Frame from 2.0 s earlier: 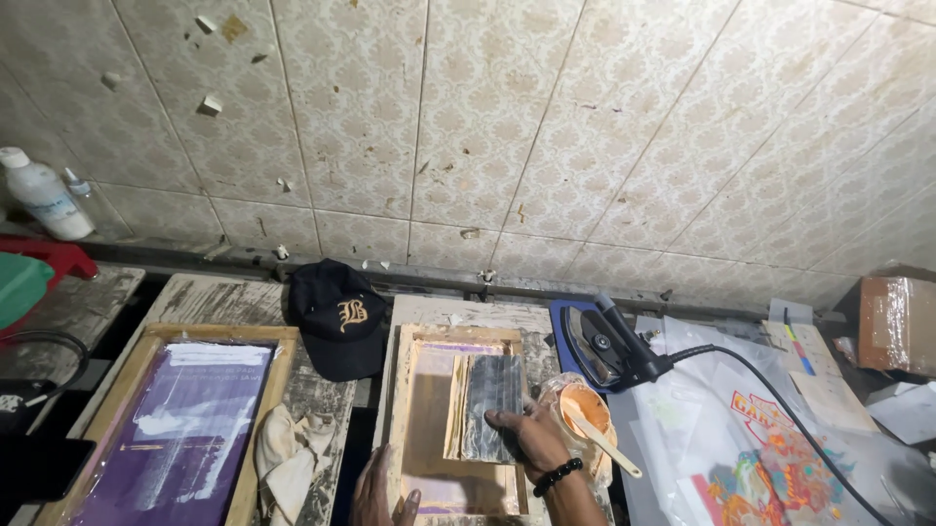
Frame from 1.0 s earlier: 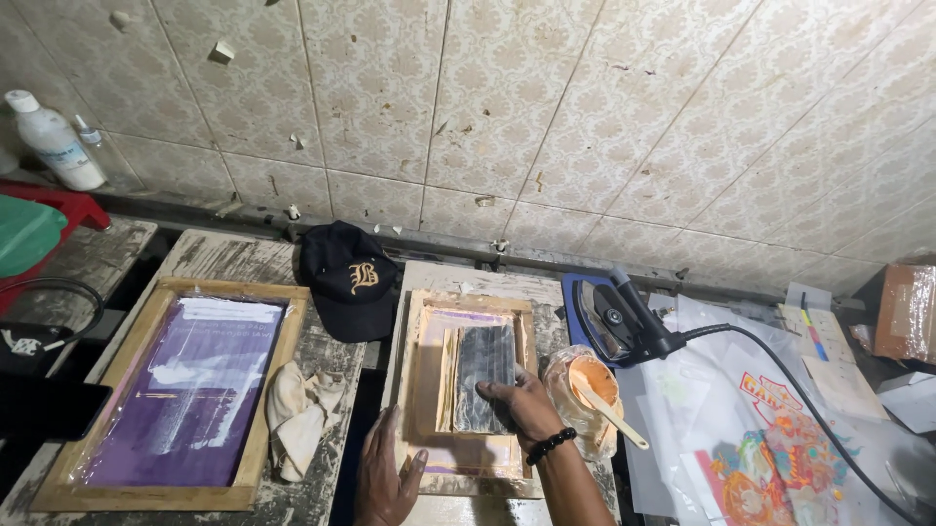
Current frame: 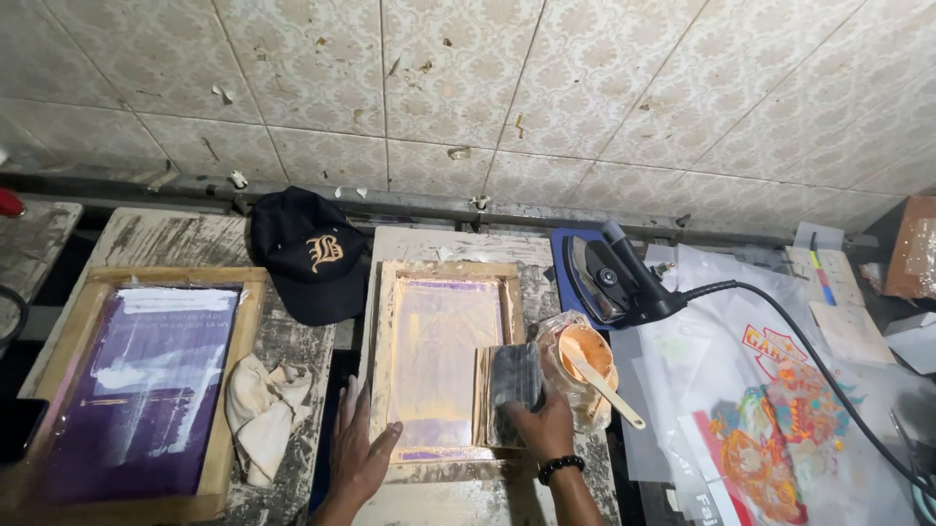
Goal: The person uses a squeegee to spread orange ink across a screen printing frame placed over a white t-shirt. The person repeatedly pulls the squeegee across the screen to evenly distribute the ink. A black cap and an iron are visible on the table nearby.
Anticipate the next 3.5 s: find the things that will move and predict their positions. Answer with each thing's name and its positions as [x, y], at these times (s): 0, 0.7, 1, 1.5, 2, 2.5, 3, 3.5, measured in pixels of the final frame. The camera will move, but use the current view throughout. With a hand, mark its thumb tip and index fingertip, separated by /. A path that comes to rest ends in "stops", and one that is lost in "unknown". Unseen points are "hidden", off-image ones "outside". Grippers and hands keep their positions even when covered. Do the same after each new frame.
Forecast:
dark ink-stained squeegee: [509, 394] [506, 391] [508, 384] [520, 351] [507, 389] [501, 396] stops
left hand: [398, 422]/[366, 381] [395, 413]/[359, 375] [396, 405]/[363, 373] [416, 352]/[365, 356] [388, 411]/[367, 385] [375, 423]/[364, 391] [370, 427]/[365, 401] [258, 407]/[268, 396]
right hand: [506, 401]/[521, 377] [504, 421]/[545, 414] [508, 418]/[547, 406] [508, 373]/[536, 398] [508, 423]/[537, 421] [585, 414]/[569, 405] [595, 440]/[576, 426] [540, 442]/[541, 417]

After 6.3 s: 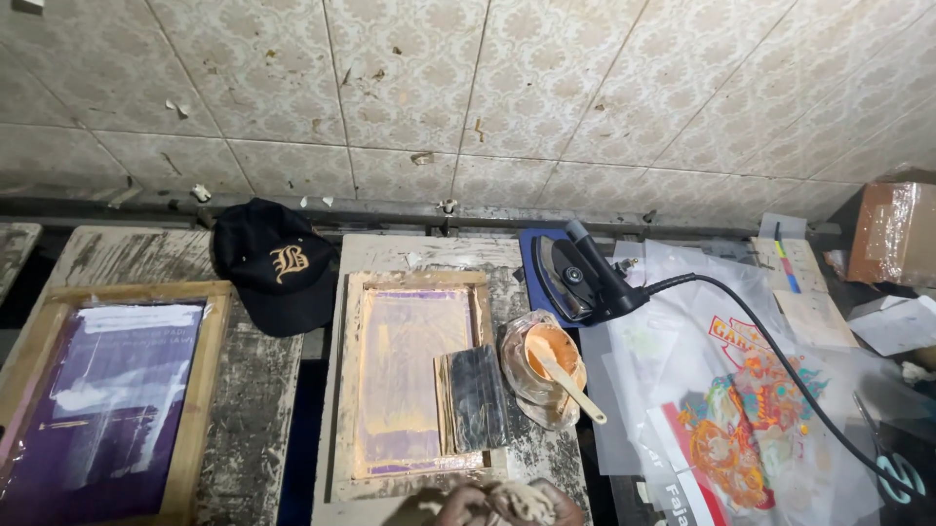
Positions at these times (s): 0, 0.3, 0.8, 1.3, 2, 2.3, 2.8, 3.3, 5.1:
dark ink-stained squeegee: [472, 399] [472, 399] [472, 399] [472, 399] [472, 399] [472, 399] [472, 399] [472, 399] [413, 348]
crumpled off-white rag: [522, 504] [566, 491] [529, 416] [525, 423] [540, 440] [552, 482] [500, 509] [389, 498] [223, 406]
left hand: [482, 512]/[486, 494] [365, 486]/[351, 455] [352, 497]/[337, 440] [355, 498]/[338, 442] [352, 501]/[336, 447] [352, 504]/[337, 449] outside/[437, 464] [358, 475]/[373, 470] unknown
right hand: [504, 509]/[513, 499] [549, 473]/[559, 480] [521, 439]/[525, 393] [527, 445]/[507, 416] [512, 480]/[511, 473] [546, 494]/[539, 486] [516, 523]/[508, 468] outside/[400, 474] [423, 360]/[419, 360]

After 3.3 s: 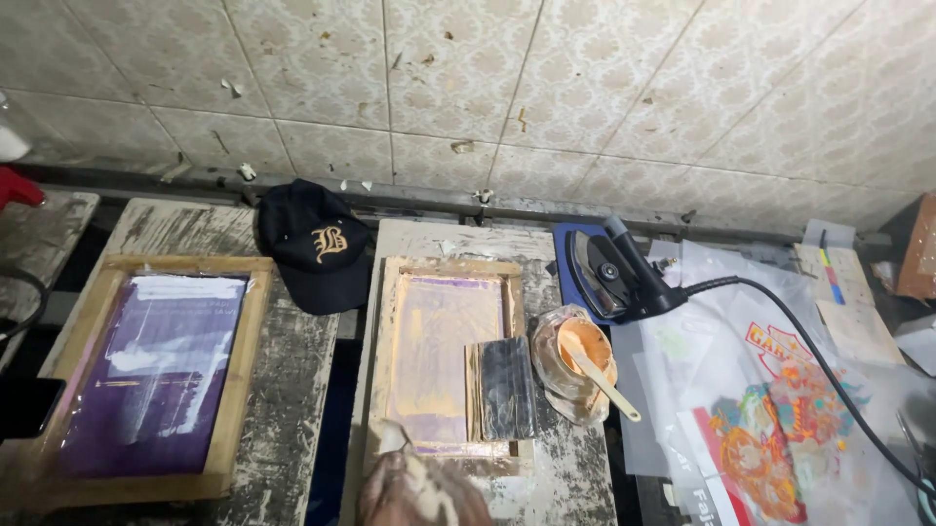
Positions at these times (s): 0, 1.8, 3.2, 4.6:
dark ink-stained squeegee: [500, 389] [445, 335] stops
crumpled off-white rag: [418, 479] [264, 381] stops
right hand: [409, 509]/[429, 457] [455, 348]/[451, 347] [455, 323]/[451, 333] [458, 367]/[451, 330]

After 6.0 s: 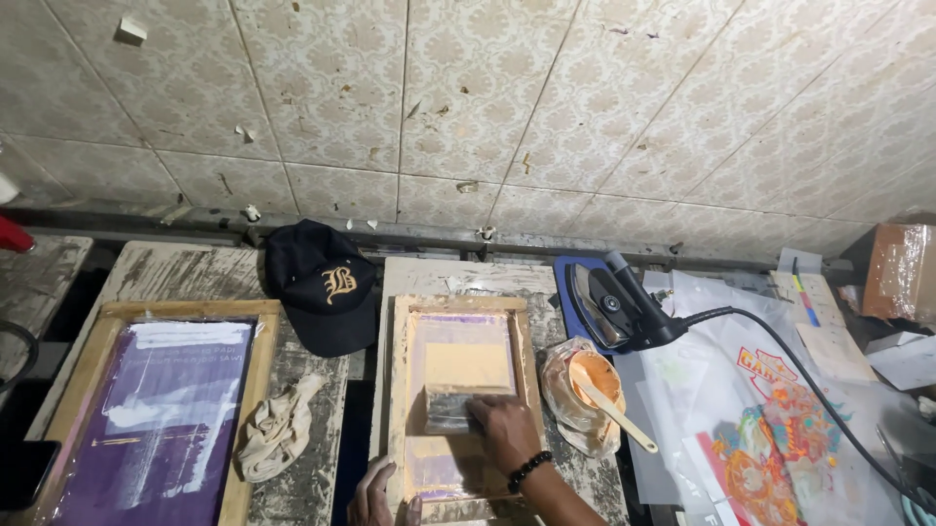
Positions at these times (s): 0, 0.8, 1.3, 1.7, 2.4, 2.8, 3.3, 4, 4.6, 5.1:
dark ink-stained squeegee: [468, 408] [469, 417] [460, 365] [464, 339] [461, 422] [465, 361] [473, 334] [476, 435] [459, 383] [464, 340]
right hand: [470, 414]/[465, 406] [478, 412]/[476, 415] [467, 368]/[464, 360] [488, 334]/[472, 336] [467, 429]/[466, 422] [470, 364]/[463, 349] [491, 326]/[486, 339] [492, 428]/[483, 422] [462, 424]/[460, 379] [472, 341]/[470, 341]

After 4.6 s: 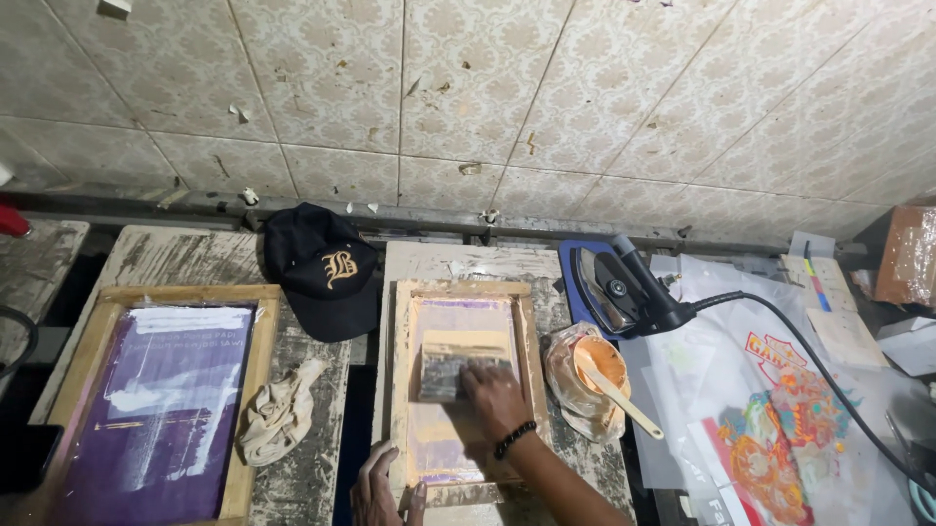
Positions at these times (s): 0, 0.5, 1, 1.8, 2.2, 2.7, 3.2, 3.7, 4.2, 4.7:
dark ink-stained squeegee: [462, 373] [467, 329] [482, 428] [456, 384] [476, 440] [469, 390] [468, 325] [478, 439] [472, 400] [470, 333]
right hand: [465, 413]/[463, 368] [475, 330]/[474, 330] [503, 424]/[497, 432] [467, 378]/[461, 381] [493, 427]/[490, 437] [471, 401]/[470, 382] [482, 323]/[480, 327] [496, 432]/[492, 441] [473, 408]/[469, 392] [484, 332]/[481, 334]

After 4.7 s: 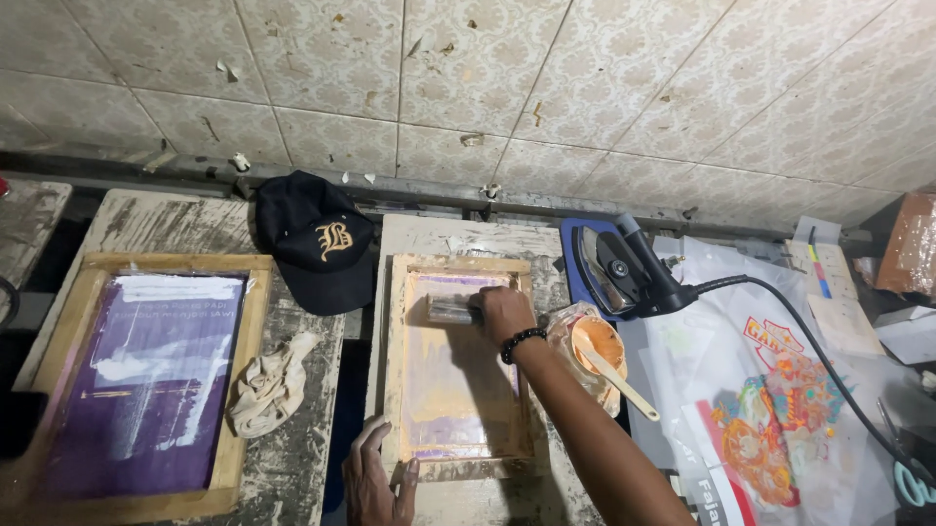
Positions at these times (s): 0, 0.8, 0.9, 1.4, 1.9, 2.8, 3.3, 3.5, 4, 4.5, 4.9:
dark ink-stained squeegee: [465, 310] [481, 397] [499, 374] [514, 382] [514, 386] [513, 382] [526, 373] [533, 367] [519, 375] [510, 380] [511, 381]
left hand: [411, 456]/[390, 425] [409, 463]/[388, 430] [406, 464]/[385, 431] [398, 416]/[372, 378] [408, 425]/[368, 379] [405, 423]/[377, 378] [415, 403]/[381, 356] [421, 390]/[385, 340] [414, 417]/[384, 365] [404, 423]/[382, 379] [398, 417]/[373, 380]
right hand: [480, 309]/[476, 312] [508, 419]/[499, 408] [527, 410]/[511, 376] [516, 392]/[547, 350] [521, 405]/[555, 385] [514, 411]/[547, 405] [529, 403]/[539, 396] [533, 388]/[540, 406] [521, 406]/[545, 393] [510, 410]/[547, 401] [508, 408]/[552, 383]

